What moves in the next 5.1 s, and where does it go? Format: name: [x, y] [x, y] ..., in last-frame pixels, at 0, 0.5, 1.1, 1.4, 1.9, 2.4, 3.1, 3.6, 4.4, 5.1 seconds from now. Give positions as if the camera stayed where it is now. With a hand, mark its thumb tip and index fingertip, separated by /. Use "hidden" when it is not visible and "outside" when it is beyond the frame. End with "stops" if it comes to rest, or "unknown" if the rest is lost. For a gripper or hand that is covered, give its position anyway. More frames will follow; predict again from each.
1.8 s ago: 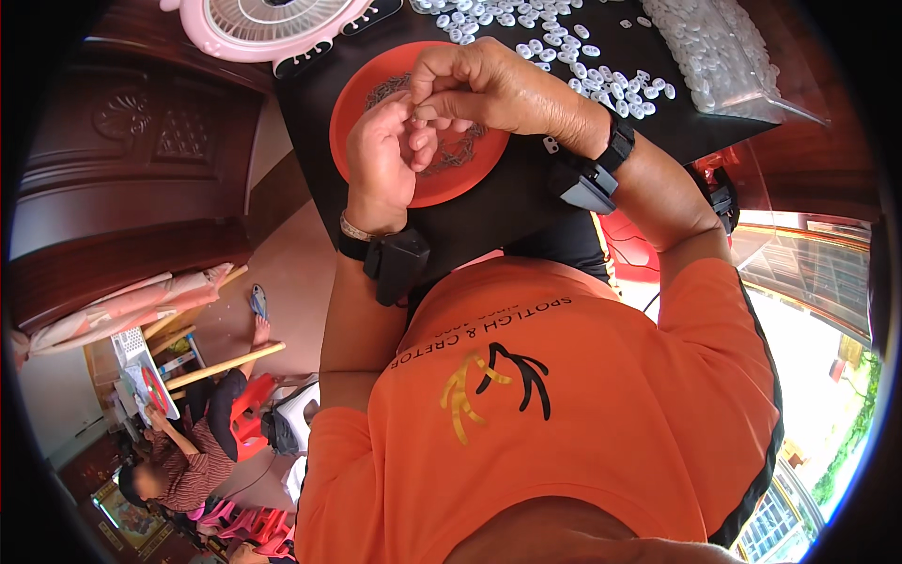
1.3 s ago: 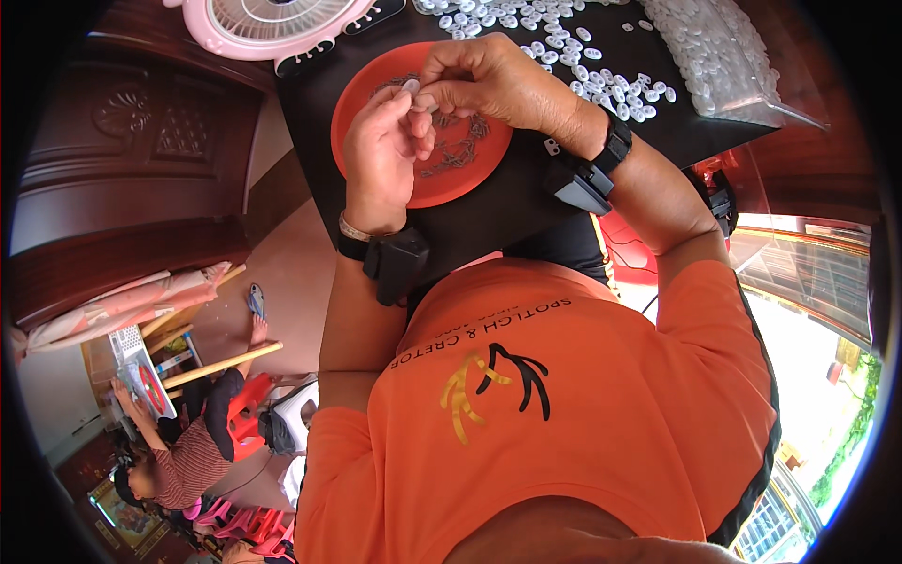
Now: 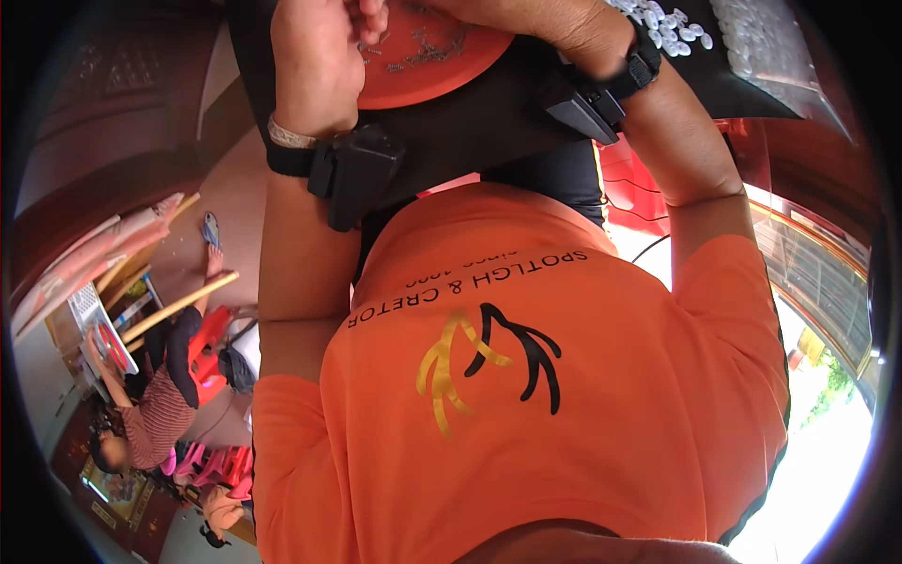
left hand: outside outside [128, 221]/[146, 222] [235, 304]/[250, 308] [281, 293]/[293, 297] [285, 289]/[290, 284] [272, 212]/[272, 205] [252, 223]/[258, 215] [255, 239]/[271, 233] [266, 232]/[280, 227]
right hand: outside outside outside outside outside [403, 285]/[403, 287] [328, 175]/[335, 174] [435, 93]/[439, 89] [420, 91]/[419, 84] [420, 105]/[429, 100]

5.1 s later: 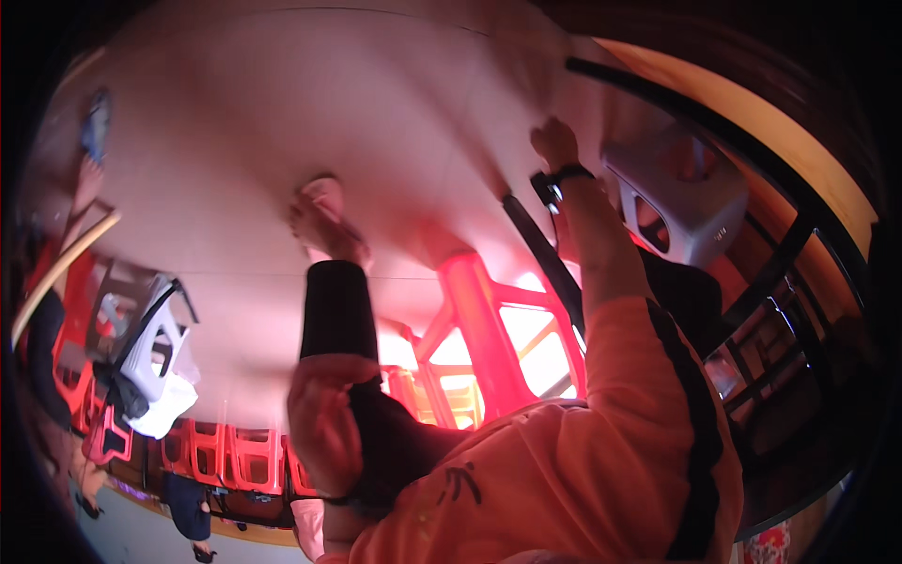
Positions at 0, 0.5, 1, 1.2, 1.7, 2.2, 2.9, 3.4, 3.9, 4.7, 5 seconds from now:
thin metal pin: hidden hidden hidden hidden hidden hidden [696, 549] hidden hidden hidden [751, 551]
left hand: [317, 385]/[347, 367] [312, 383]/[345, 373] [297, 361]/[323, 350] [356, 435]/[375, 421] outside/[574, 562] [649, 546]/[646, 547] [694, 554]/[691, 552] outside outside [729, 563]/[722, 556] [749, 558]/[745, 550]
right hand: [537, 131]/[545, 129] [524, 159]/[528, 147] [369, 281]/[385, 284] [382, 425]/[393, 413] outside/[577, 556] [659, 544]/[647, 539] [703, 559]/[721, 557] outside outside [753, 533]/[761, 531] [768, 470]/[777, 463]

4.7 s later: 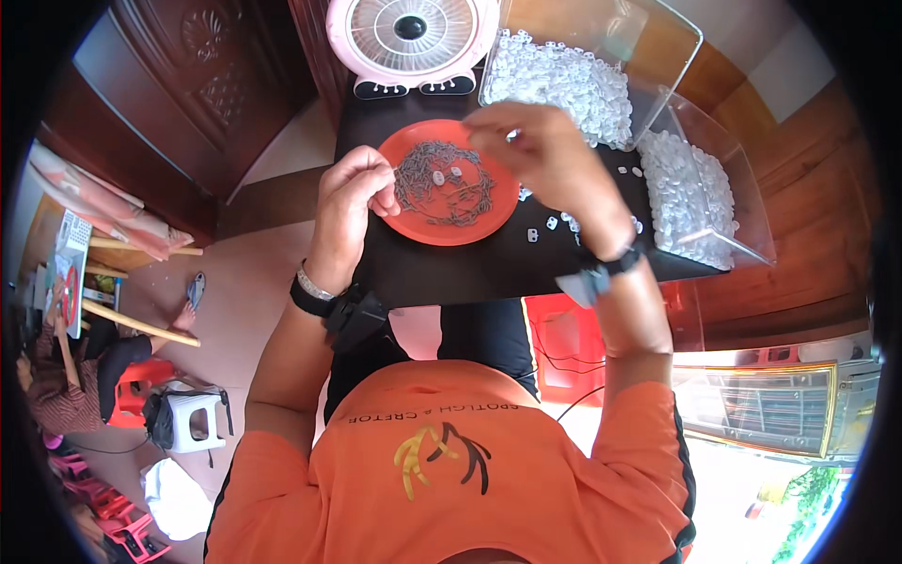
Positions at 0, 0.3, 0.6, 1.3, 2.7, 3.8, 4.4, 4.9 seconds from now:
small white two-hole plastic insert: [457, 172] [457, 172] [457, 172] [447, 144] [433, 138] [437, 158] [409, 137] [410, 138]
thin metal pin: hidden [426, 131] [436, 142] [436, 144] [433, 137] [435, 153] [411, 131] [413, 132]
left hand: [383, 166]/[388, 183] [414, 129]/[420, 145] [426, 139]/[430, 155] [434, 152]/[436, 164] [427, 146]/[436, 150] [430, 158]/[425, 175] [402, 138]/[405, 150] [402, 140]/[407, 151]
right hand: [482, 143]/[474, 132] [453, 168]/[445, 160] [449, 143]/[441, 134] [456, 142]/[450, 145] [441, 143]/[442, 145] [447, 153]/[451, 164] [446, 150]/[444, 152] [447, 179]/[445, 167]

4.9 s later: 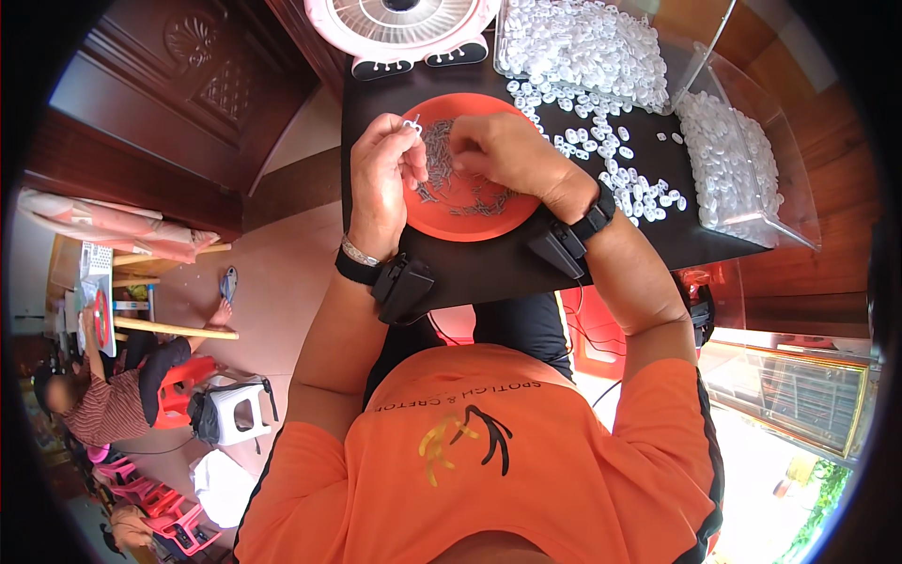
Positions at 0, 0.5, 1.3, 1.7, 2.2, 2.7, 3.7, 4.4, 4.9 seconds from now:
small white two-hole plastic insert: [413, 127] [429, 132] [434, 139] [436, 141] [436, 139] [436, 139] hidden hidden hidden
white oval plastic shell: [449, 148] [439, 131] [443, 121] [443, 121] [435, 132] [438, 138] hidden hidden hidden
thin metal pin: [417, 118] [425, 124] [437, 132] [439, 132] hidden hidden hidden hidden hidden
left hand: [406, 130]/[414, 141] [424, 133]/[433, 148] [429, 140]/[431, 156] [430, 140]/[432, 159] [432, 141]/[436, 156] [426, 136]/[441, 149] [421, 130]/[444, 144] [460, 117]/[467, 132] [468, 145]/[471, 156]
right hand: [464, 162]/[461, 148] [452, 133]/[440, 125] [456, 121]/[448, 116] [455, 124]/[448, 117] [447, 138]/[444, 130] [440, 162]/[439, 136] [444, 159]/[448, 141] [703, 148]/[703, 136] [660, 133]/[664, 135]

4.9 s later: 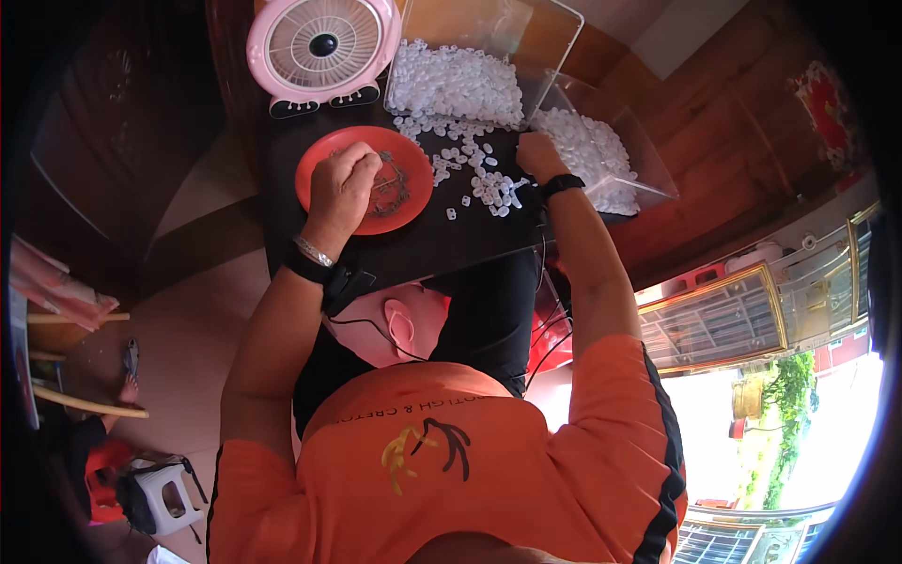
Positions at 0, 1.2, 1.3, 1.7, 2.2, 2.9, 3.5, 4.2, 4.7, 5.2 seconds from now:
small white two-hole plastic insert: hidden [396, 157] [393, 156] [356, 163] [337, 156] [354, 141] [378, 130] stops
left hand: [373, 158]/[374, 169] [390, 143]/[390, 158] [388, 143]/[387, 158] [352, 157]/[350, 171] [335, 157]/[337, 168] [350, 140]/[353, 143] [375, 130]/[377, 137] stops
right hand: [521, 148]/[524, 150] [400, 148]/[394, 139] [396, 148]/[390, 137] [359, 153]/[359, 144] [363, 182]/[358, 177] [370, 188]/[374, 188] [398, 107]/[390, 105] [398, 114]/[398, 106] [391, 120]/[391, 112] [390, 122]/[390, 115]

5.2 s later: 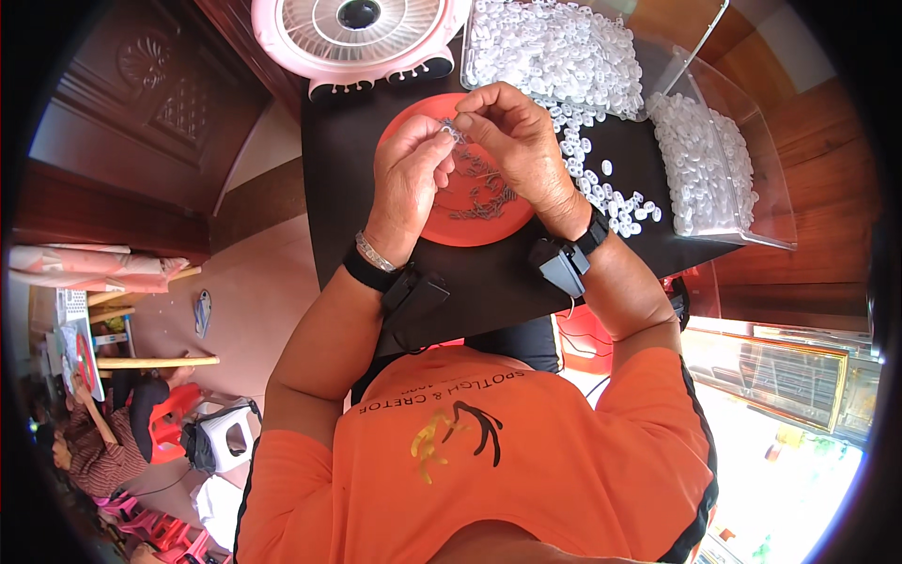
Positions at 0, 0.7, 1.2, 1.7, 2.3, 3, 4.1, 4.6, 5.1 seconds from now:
white oval plastic shell: hidden hidden hidden [512, 95] [468, 123] [458, 125] stops
small white plastic piece: hidden hidden hidden [502, 114] [468, 160] stops
right hand: [463, 121]/[462, 110] [455, 125]/[456, 123] [539, 114]/[544, 109] [517, 97]/[511, 89] [474, 118]/[465, 113] [472, 129]/[457, 115] [466, 126]/[459, 122] [467, 119]/[461, 118] [468, 118]/[465, 117]

